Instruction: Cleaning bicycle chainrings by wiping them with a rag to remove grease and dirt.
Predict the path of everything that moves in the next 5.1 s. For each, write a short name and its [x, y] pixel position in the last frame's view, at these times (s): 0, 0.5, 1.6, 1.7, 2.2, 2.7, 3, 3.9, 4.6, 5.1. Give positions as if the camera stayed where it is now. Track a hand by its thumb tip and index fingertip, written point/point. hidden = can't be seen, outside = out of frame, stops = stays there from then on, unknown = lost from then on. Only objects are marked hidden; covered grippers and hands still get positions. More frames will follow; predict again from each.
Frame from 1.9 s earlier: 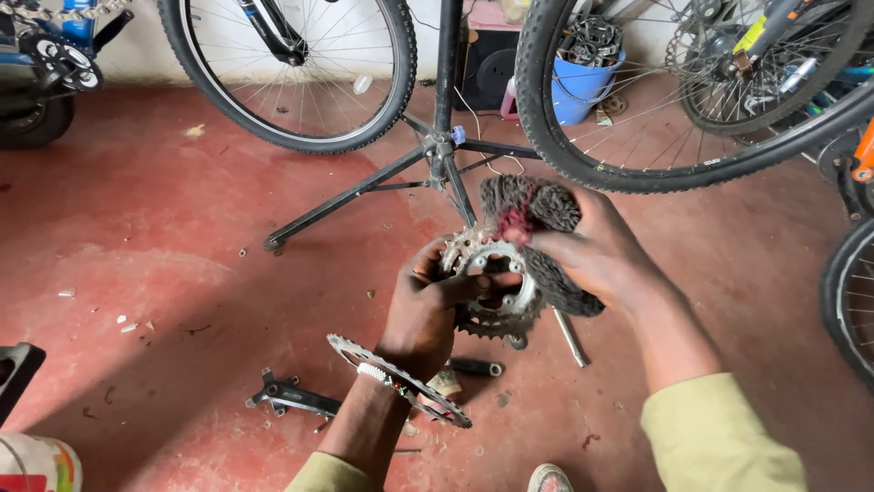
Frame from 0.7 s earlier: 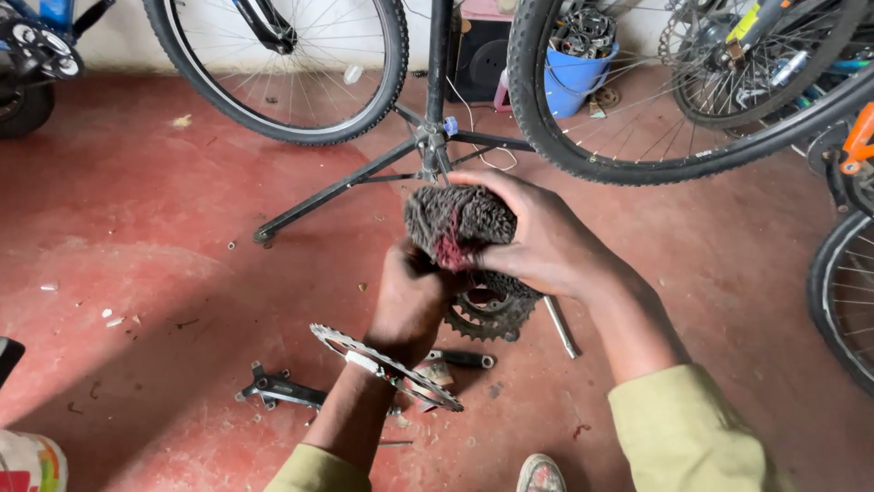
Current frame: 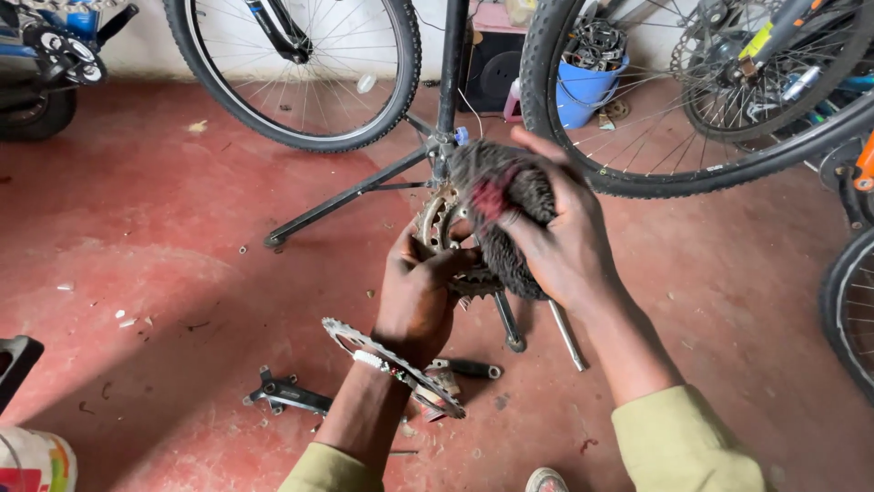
dark gray rag with red patch: [505, 212] [527, 230] [484, 242] [497, 246] [553, 279] [523, 234] [509, 255] [582, 183] [522, 257] [591, 210]
silver double chainring set: [457, 246] [485, 265] [452, 274] [467, 270] [509, 273] [456, 243] [455, 247] [487, 250] [494, 285] [487, 245]
large black chainring: [393, 366] [414, 393] [394, 378] [390, 385] [423, 381] [396, 368] [388, 375] [382, 370] [414, 382] [397, 383]
left hand: [489, 254]/[467, 210] [513, 296]/[504, 250] [475, 284]/[464, 238] [482, 289]/[471, 244] [522, 294]/[516, 243] [470, 247]/[446, 224] [473, 250]/[449, 224] [480, 252]/[477, 222] [513, 299]/[508, 243] [482, 272]/[464, 221]
right hand: [482, 188]/[500, 157] [543, 209]/[547, 215] [494, 232]/[503, 200] [502, 210]/[514, 211] [575, 224]/[564, 252] [478, 213]/[494, 187] [499, 199]/[512, 219] [597, 138]/[616, 181] [545, 215]/[548, 235] [618, 146]/[587, 151]

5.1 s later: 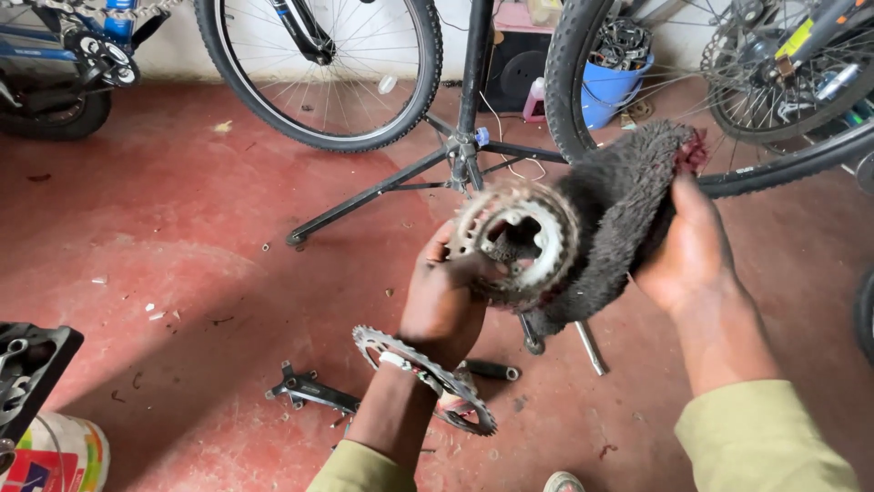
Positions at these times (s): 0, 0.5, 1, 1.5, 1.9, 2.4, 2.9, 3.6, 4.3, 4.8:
dark gray rag with red patch: [621, 212] [530, 264] [560, 274] [577, 258] [561, 257] [570, 230] [507, 251] [553, 275] [488, 244] [504, 241]
silver double chainring set: [515, 246] [496, 254] [529, 237] [539, 223] [518, 246] [488, 267] [466, 248] [498, 275] [448, 237] [473, 229]
large black chainring: [425, 380] [413, 372] [431, 377] [442, 375] [404, 372] [412, 360] [415, 368] [402, 369] [411, 369] [425, 376]
left hand: [509, 273]/[493, 221] [471, 197]/[491, 191] [542, 253]/[544, 260] [514, 278]/[508, 299] [467, 264]/[473, 230] [486, 219]/[482, 236] [445, 216]/[450, 212] [484, 241]/[479, 218] [426, 217]/[450, 205] [453, 223]/[476, 208]
right hand: [651, 147]/[618, 153] [510, 205]/[505, 197] [593, 166]/[591, 225] [614, 159]/[609, 209] [565, 172]/[582, 227] [598, 146]/[604, 197] [491, 215]/[518, 209] [550, 169]/[541, 208] [478, 237]/[475, 208] [496, 232]/[507, 212]

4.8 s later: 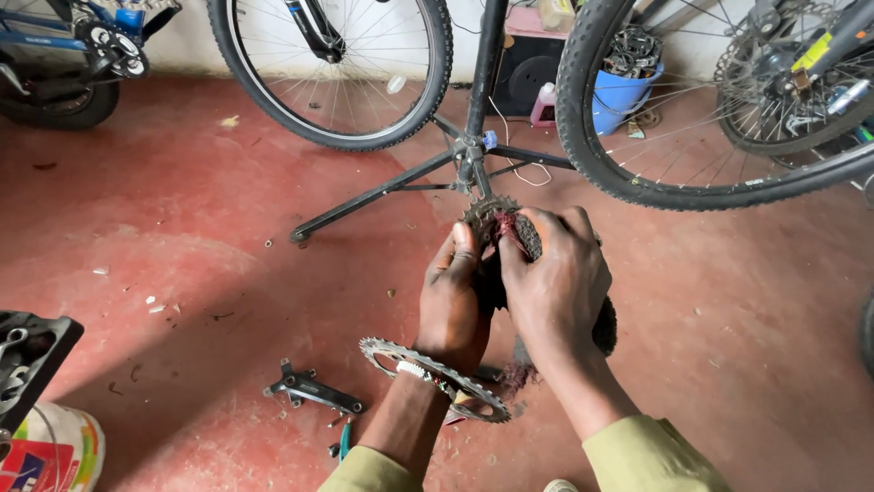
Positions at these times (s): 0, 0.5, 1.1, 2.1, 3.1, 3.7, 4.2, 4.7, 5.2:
dark gray rag with red patch: [519, 246] [503, 342] [532, 271] [542, 309] [539, 382] [501, 377] [518, 358] [547, 357] [530, 328]
silver double chainring set: [488, 232] [463, 226] [454, 230] [459, 237] [437, 278] [439, 264] [459, 264] [470, 250] [487, 248]
large black chainring: [434, 380] [418, 368] [409, 365] [409, 359] [398, 353] [412, 322] [473, 291] [451, 271] [456, 267]
left hand: [468, 226]/[491, 212] [420, 211]/[444, 197] [402, 197]/[446, 198] [400, 199]/[432, 215] [419, 225]/[430, 247] [457, 259]/[469, 254] [460, 244]/[469, 243] [445, 235]/[459, 240] [426, 233]/[437, 233]
right hand: [511, 236]/[523, 216] [478, 247]/[488, 243] [541, 183]/[556, 170] [510, 231]/[514, 224] [462, 363]/[444, 342] [452, 329]/[470, 337] [486, 299]/[490, 301] [524, 259]/[541, 273] [536, 261]/[526, 265]

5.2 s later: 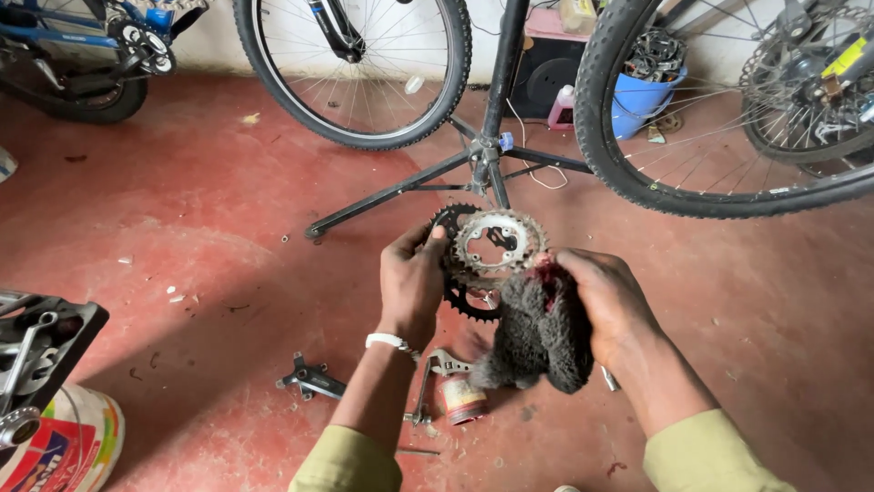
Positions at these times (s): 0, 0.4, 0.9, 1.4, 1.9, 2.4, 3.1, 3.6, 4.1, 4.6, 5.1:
dark gray rag with red patch: [539, 328] [536, 320] [541, 327] [520, 378] [516, 367] [510, 346] [562, 301] [542, 310] [548, 346] [587, 222] [545, 281]
silver double chainring set: [498, 247] [497, 228] [487, 223] [505, 228] [429, 278] [388, 304] [399, 277] [414, 246] hidden hidden hidden
large black chainring: [467, 265] [431, 248] [468, 297] [471, 295] [462, 254] [487, 227] [560, 185] [535, 191] [492, 221] [519, 285] [514, 311]
left hand: [438, 230]/[449, 231] [403, 223]/[390, 210] [434, 199]/[473, 203] [447, 204]/[477, 216] [364, 188]/[420, 248] [352, 241]/[402, 263] [329, 274]/[368, 281] [443, 239]/[403, 248] [436, 201]/[460, 200] [507, 236]/[506, 261] [498, 247]/[503, 244]
right hand: [547, 261]/[537, 266] [534, 249]/[532, 242] [551, 226]/[543, 248] [481, 279]/[501, 280] [480, 289]/[478, 306] [509, 271]/[507, 272] [591, 216]/[596, 218] [571, 219]/[575, 221] [522, 244]/[528, 268] [623, 197]/[637, 182] [520, 249]/[546, 219]

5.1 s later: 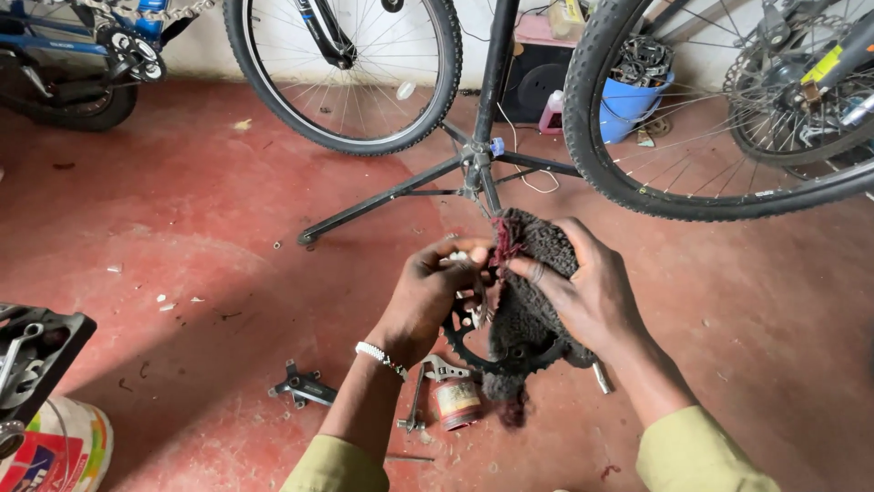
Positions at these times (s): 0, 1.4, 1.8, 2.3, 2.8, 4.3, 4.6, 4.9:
dark gray rag with red patch: [533, 287] [469, 384] [462, 378] [463, 313] [492, 347] [500, 350] [505, 327] [490, 314]
silver double chainring set: hidden [395, 376] [385, 468] stops
large black chainring: [503, 317] [443, 361] [430, 369] [430, 369] [441, 375] [441, 324] [437, 353] [445, 375]
left hand: [486, 254]/[492, 250] [412, 402]/[419, 401] [388, 334]/[403, 351] [412, 312]/[427, 325] [395, 332]/[423, 342] [387, 302]/[405, 302] [385, 303]/[401, 304] [412, 313]/[438, 293]
right hand: [508, 256]/[533, 225] [468, 324]/[475, 330] [435, 325]/[458, 328] [438, 308]/[483, 279] [530, 252]/[522, 281] [509, 299]/[532, 283] [502, 313]/[527, 279] [474, 319]/[501, 232]

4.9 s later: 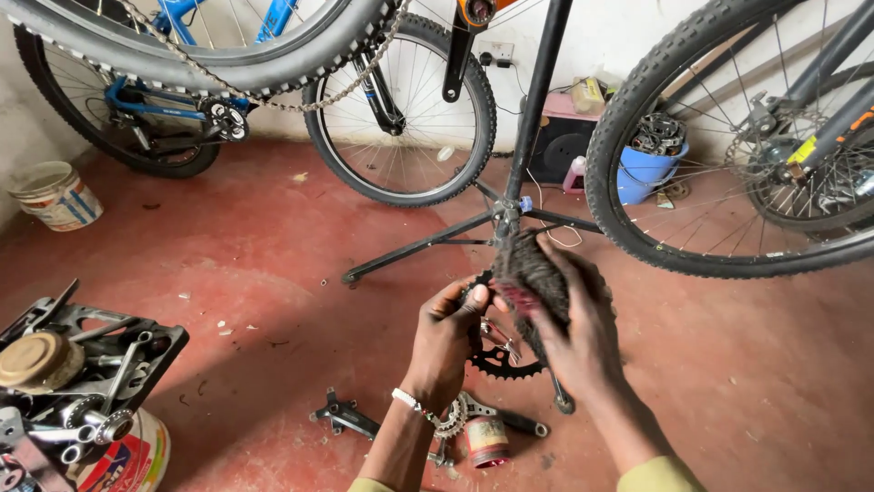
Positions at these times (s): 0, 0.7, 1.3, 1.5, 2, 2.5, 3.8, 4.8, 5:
dark gray rag with red patch: [535, 287] [539, 301] [555, 340] [548, 322] [546, 294] [547, 318] [580, 290] [550, 301] [556, 322]
large black chainring: [505, 325] [516, 333] [525, 353] [520, 340] [472, 300] [507, 318] [477, 268] [512, 322] [518, 327]
left hand: [487, 284]/[501, 275] [488, 290]/[505, 300] [490, 300]/[509, 296] [491, 295]/[507, 290] [421, 280]/[434, 267] [467, 285]/[485, 278] [415, 275]/[431, 261] [478, 273]/[499, 279] [478, 276]/[503, 282]
right hand: [525, 290]/[543, 236] [534, 281]/[556, 259] [578, 274]/[582, 300] [570, 269]/[585, 276] [580, 270]/[590, 262] [558, 286]/[577, 278] [622, 240]/[614, 238] [543, 278]/[570, 281] [573, 255]/[585, 270]

